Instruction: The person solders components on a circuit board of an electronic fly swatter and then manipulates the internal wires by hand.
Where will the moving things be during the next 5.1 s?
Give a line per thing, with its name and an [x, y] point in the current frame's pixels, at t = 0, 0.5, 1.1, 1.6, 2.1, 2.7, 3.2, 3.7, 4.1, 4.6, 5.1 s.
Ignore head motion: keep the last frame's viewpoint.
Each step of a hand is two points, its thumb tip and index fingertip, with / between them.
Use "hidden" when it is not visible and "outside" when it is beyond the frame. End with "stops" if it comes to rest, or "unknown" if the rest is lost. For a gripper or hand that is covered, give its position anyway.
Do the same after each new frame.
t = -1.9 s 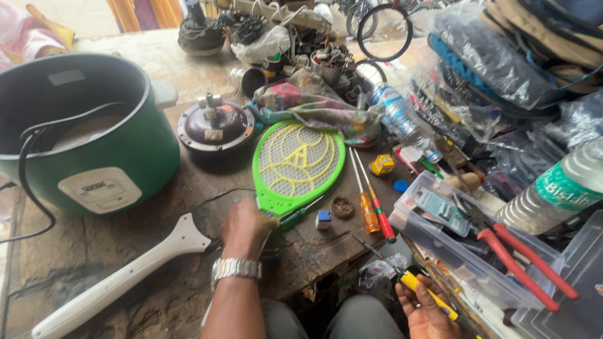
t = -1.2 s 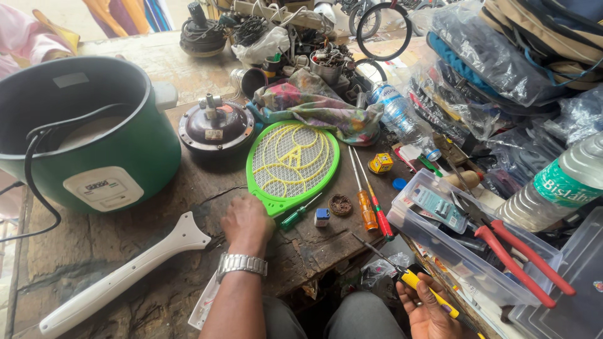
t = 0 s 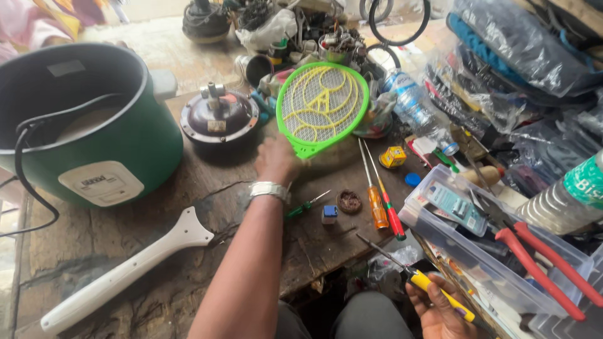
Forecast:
yellow soldering iron: [422, 281] [415, 277] [422, 276] [369, 279] [365, 274] [366, 276] [366, 276] [363, 277] [367, 274] [360, 272] [383, 261]
small black battery: hidden [277, 229] [289, 223] [289, 223] [290, 221] [292, 222] stops
left hand: [306, 161]/[284, 141] [276, 242]/[264, 232] [298, 238]/[284, 223] [292, 235]/[288, 218] [295, 235]/[288, 218] stops
right hand: [437, 291]/[434, 280] [426, 287]/[424, 274] [435, 285]/[434, 271] [357, 284]/[364, 265] [354, 280]/[359, 260] [354, 285]/[360, 261] [357, 288]/[362, 264] [352, 289]/[357, 265] [357, 282]/[363, 260] [349, 281]/[355, 259] [381, 267]/[385, 249]

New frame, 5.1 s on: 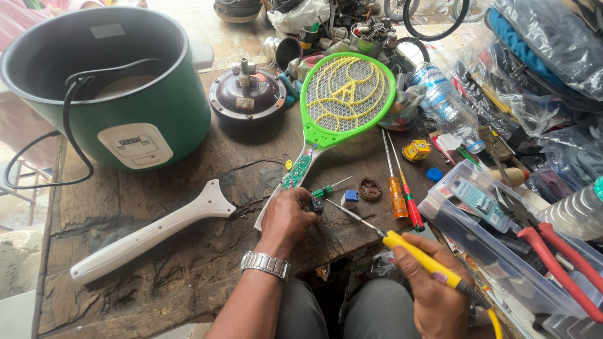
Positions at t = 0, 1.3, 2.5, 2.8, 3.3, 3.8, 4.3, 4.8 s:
yellow soldering iron: [403, 247] [402, 244] [432, 258] [410, 256] [406, 254] [423, 258] [422, 267] [394, 282]
small black battery: [315, 205] [317, 207] [318, 210] [321, 210] [320, 210] [319, 215] stops
left hand: [318, 219]/[311, 202] [320, 219]/[312, 201] [324, 222]/[315, 205] [329, 224]/[314, 216] [328, 223]/[314, 213] [325, 228]/[318, 213] [320, 217]/[319, 204] [319, 218]/[315, 210]
right hand: [401, 253]/[405, 237] [406, 246]/[402, 235] [444, 262]/[437, 250] [416, 260]/[412, 247] [412, 259]/[408, 246] [426, 260]/[423, 247] [415, 273]/[418, 258] [379, 287]/[386, 266]

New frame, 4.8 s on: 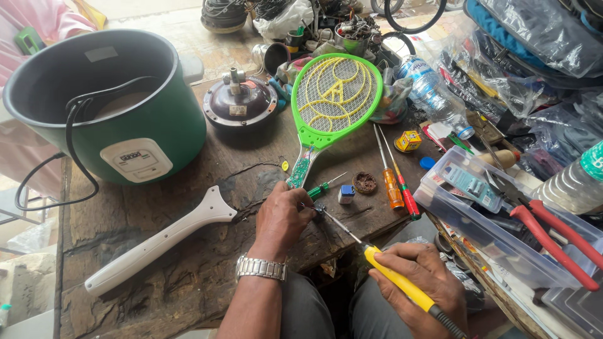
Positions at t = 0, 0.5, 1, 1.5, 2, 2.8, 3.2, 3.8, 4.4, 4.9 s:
yellow soldering iron: [387, 268] [380, 267] [380, 266] [401, 264] [428, 260] [447, 259] [452, 259] [448, 260] [453, 252] [470, 243]
small black battery: [318, 213] [318, 213] [318, 213] [318, 213] [318, 213] [255, 185] [253, 191] stops
small blue-topped battery: [346, 194] [346, 194] [346, 194] [346, 194] [346, 194] [346, 194] [346, 193] [313, 205] stops
left hand: [315, 214]/[310, 207] [314, 215]/[310, 208] [311, 212]/[311, 206] [300, 192]/[296, 192] [304, 216]/[326, 196] [264, 189]/[252, 181] [349, 203]/[340, 180] [317, 215]/[315, 199] [303, 202]/[309, 193] [306, 190]/[302, 187]
right hand: [373, 274]/[378, 253] [368, 274]/[371, 253] [368, 275]/[369, 254] [390, 271]/[395, 249] [416, 266]/[422, 245] [434, 266]/[443, 243] [440, 265]/[446, 242] [435, 267]/[444, 244] [438, 256]/[448, 239] [478, 243]/[473, 233]

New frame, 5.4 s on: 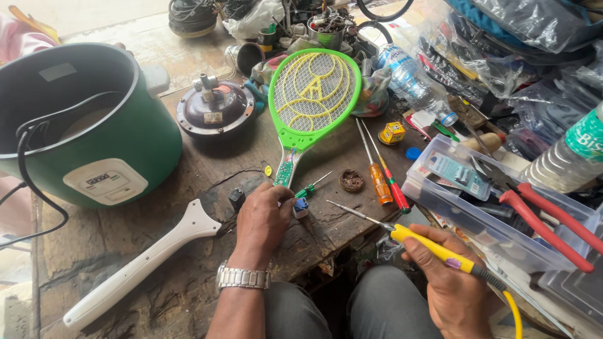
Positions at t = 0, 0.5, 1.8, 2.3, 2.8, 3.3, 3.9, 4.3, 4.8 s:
yellow soldering iron: [415, 240] [379, 238] [366, 239] [366, 238] [363, 239] [368, 239] [365, 239] [372, 238] [436, 249]
right hand: [412, 245]/[413, 228] [367, 245]/[371, 225] [352, 246]/[357, 227] [353, 247]/[357, 226] [350, 246]/[354, 228] [356, 246]/[358, 226] [352, 247]/[355, 229] [361, 245]/[365, 224] [425, 254]/[432, 235]

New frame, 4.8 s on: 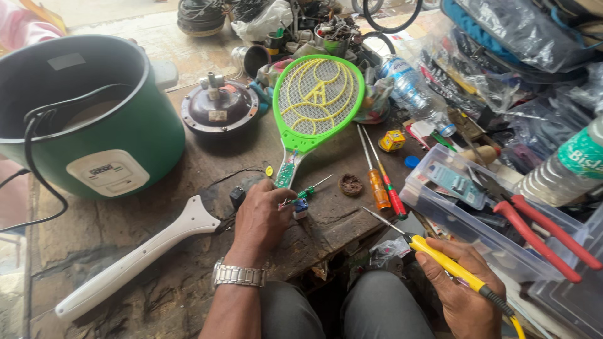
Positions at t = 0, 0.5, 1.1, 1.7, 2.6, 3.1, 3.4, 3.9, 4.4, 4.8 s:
yellow soldering iron: [432, 253] [426, 255] [416, 254] [415, 251] [413, 246] [412, 248] [395, 249] [373, 250] [367, 253] [364, 253]
right hand: [422, 258]/[429, 240] [414, 259]/[421, 242] [404, 256]/[410, 240] [401, 253]/[409, 236] [401, 250]/[409, 234] [400, 252]/[408, 235] [383, 255]/[391, 235] [362, 258]/[370, 235] [353, 260]/[362, 237] [352, 259]/[359, 235]

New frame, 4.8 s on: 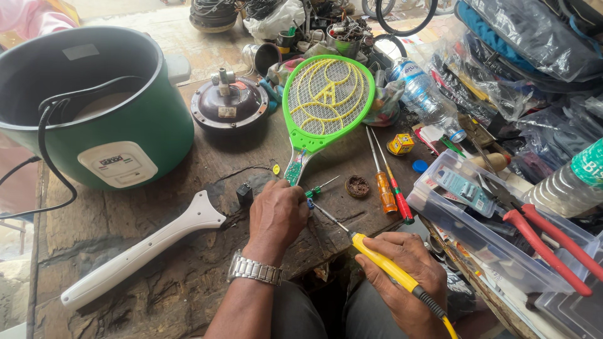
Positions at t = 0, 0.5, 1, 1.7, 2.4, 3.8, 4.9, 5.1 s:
right hand: [360, 260]/[368, 237] [360, 259]/[368, 236] [369, 256]/[380, 234] [363, 250]/[370, 228] stops

